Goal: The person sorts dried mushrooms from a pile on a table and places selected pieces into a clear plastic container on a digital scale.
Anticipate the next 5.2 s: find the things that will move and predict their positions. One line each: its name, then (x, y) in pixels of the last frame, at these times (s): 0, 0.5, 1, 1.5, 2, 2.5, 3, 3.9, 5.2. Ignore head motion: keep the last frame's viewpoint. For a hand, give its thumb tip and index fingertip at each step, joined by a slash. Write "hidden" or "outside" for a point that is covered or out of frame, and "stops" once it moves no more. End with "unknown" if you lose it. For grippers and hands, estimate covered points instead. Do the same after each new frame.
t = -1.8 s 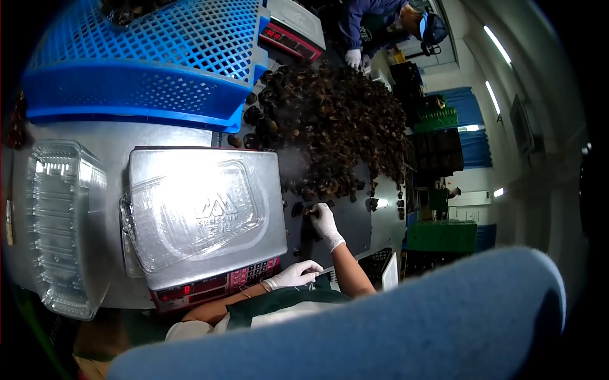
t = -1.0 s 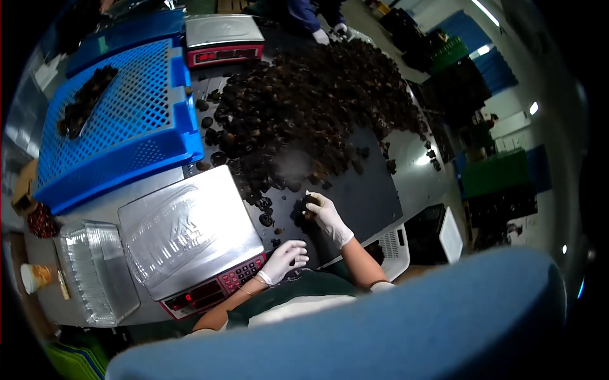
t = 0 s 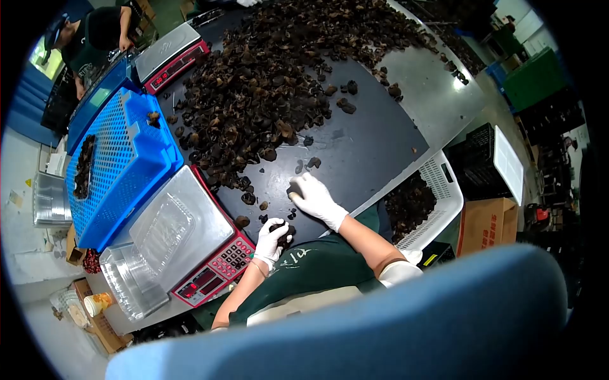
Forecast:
handful of dark dried mushrooms: (285, 235) (286, 234) (269, 245) (155, 253) (163, 241) stops
handful of dark dried mushrooms: hidden hidden hidden hidden hidden hidden hidden (272, 243) (254, 234)
left hand: (285, 225)/(282, 221) (295, 235)/(296, 229) (275, 244)/(274, 235) (142, 246)/(145, 243) (138, 249)/(134, 242) (259, 227)/(257, 219) (255, 221)/(256, 223) (266, 244)/(272, 242) (228, 224)/(238, 215)
right hand: (294, 195)/(294, 184) (312, 169)/(312, 162) (305, 142)/(308, 133) (161, 222)/(160, 220) (233, 196)/(228, 187) (251, 176)/(243, 170) (241, 182)/(237, 174) (230, 190)/(226, 185) (264, 198)/(257, 186)

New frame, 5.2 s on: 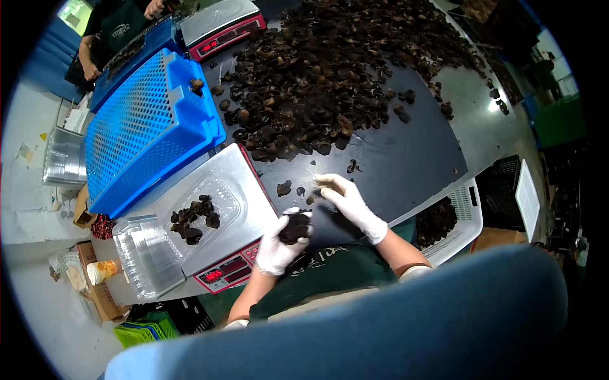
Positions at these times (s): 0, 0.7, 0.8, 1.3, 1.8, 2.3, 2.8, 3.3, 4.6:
handful of dark dried mushrooms: (295, 228) (197, 224) (190, 222) (190, 222) hidden hidden hidden hidden hidden
left hand: (280, 218)/(292, 209) (205, 220)/(193, 208) (233, 214)/(224, 199) (359, 204)/(342, 170) (392, 176)/(392, 154) (323, 156)/(309, 139) (279, 125)/(253, 127) (299, 116)/(291, 115) (323, 184)/(322, 171)
right hand: (321, 195)/(315, 181) (316, 219)/(314, 214) (346, 210)/(346, 208) (451, 214)/(454, 210) (355, 238)/(350, 218) (438, 194)/(448, 185) (443, 171)/(457, 167) (355, 114)/(365, 104) (350, 227)/(345, 210)

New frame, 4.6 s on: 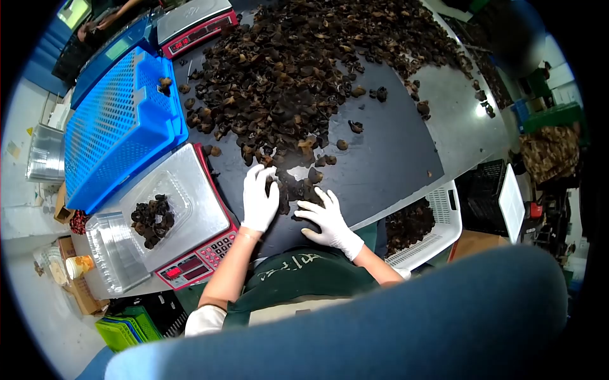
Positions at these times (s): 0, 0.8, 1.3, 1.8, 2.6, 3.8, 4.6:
left hand: (274, 185)/(273, 172) (259, 187)/(259, 185) (281, 203)/(274, 193) (289, 171)/(284, 167) (281, 217)/(272, 186) (277, 228)/(267, 200) (293, 205)/(274, 168)
right hand: (304, 231)/(298, 213) (314, 196)/(310, 185) (325, 187)/(323, 169) (427, 223)/(412, 205) (310, 223)/(307, 202) (439, 229)/(432, 229) (356, 208)/(362, 184)

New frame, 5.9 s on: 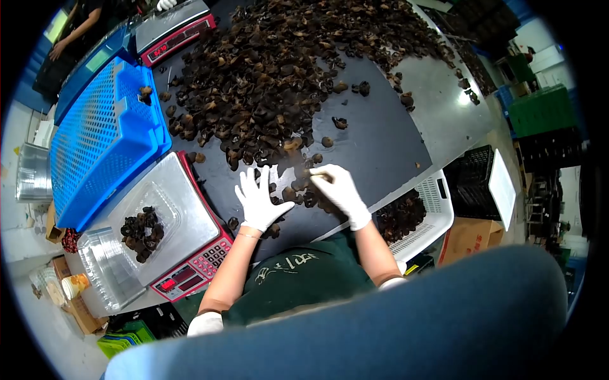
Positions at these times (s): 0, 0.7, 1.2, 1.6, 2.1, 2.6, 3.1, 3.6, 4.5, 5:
clear plastic container: (150, 223) (150, 223) (150, 223) (150, 223) (160, 226) (161, 223) (167, 224) (166, 222) (173, 221) (173, 221)
handful of dark dried mushrooms: hidden (276, 187) (258, 216) (123, 237) (158, 226) (145, 232) hidden hidden hidden hidden
left hand: (290, 204)/(266, 167) (280, 189)/(277, 180) (257, 205)/(264, 194) (126, 234)/(117, 225) (163, 227)/(150, 209) (145, 252)/(115, 230) (164, 247)/(130, 222) (160, 250)/(130, 225) (273, 244)/(275, 231) (239, 255)/(235, 244)
right hand: (313, 179)/(314, 174) (332, 210)/(342, 175) (282, 182)/(281, 161) (310, 159)/(311, 156) (168, 207)/(167, 201) (178, 210)/(162, 187) (164, 243)/(138, 227) (163, 240)/(143, 220) (259, 218)/(249, 212) (186, 214)/(169, 206)

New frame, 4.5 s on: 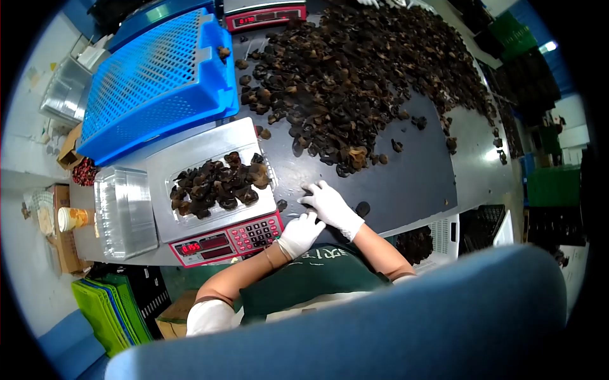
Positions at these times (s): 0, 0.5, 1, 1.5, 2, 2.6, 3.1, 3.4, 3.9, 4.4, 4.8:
clear plastic container: (219, 184) (219, 184) (214, 188) (208, 189) (212, 187) (206, 180) (174, 92) (133, 63) stops
clear plastic container: (126, 212) (126, 212) (126, 212) (126, 212) (126, 212) (126, 212) (126, 212) (126, 212) (125, 210) (126, 204) (189, 183)
left hand: (315, 235)/(320, 224) (307, 233)/(307, 222) (170, 208)/(165, 191) (148, 224)/(141, 211) (153, 226)/(143, 215) (173, 213)/(171, 201) (136, 132)/(133, 122) (121, 116)/(110, 114) (117, 208)/(117, 211) (102, 210)/(102, 211) (197, 217)/(192, 209)
right hand: (310, 208)/(302, 199) (264, 179)/(252, 165) (227, 195)/(212, 158) (231, 185)/(220, 163) (276, 144)/(272, 140) (260, 177)/(255, 157) (208, 85)/(216, 72) (208, 97)/(220, 82) (350, 132)/(344, 123) (391, 160)/(389, 153) (370, 165)/(368, 164)

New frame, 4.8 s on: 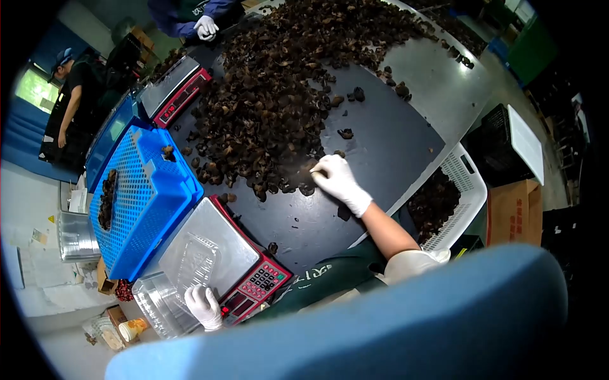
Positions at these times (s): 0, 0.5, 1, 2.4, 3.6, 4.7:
left hand: (205, 290)/(199, 286) (257, 189)/(244, 178) (315, 209)/(309, 194) (306, 248)/(292, 226) (289, 227)/(276, 209) (288, 202)/(286, 199)
right hand: (317, 175)/(316, 174) (399, 140)/(387, 139) (308, 201)/(302, 180) (310, 198)/(306, 192) (343, 189)/(340, 184) (338, 187)/(338, 182)

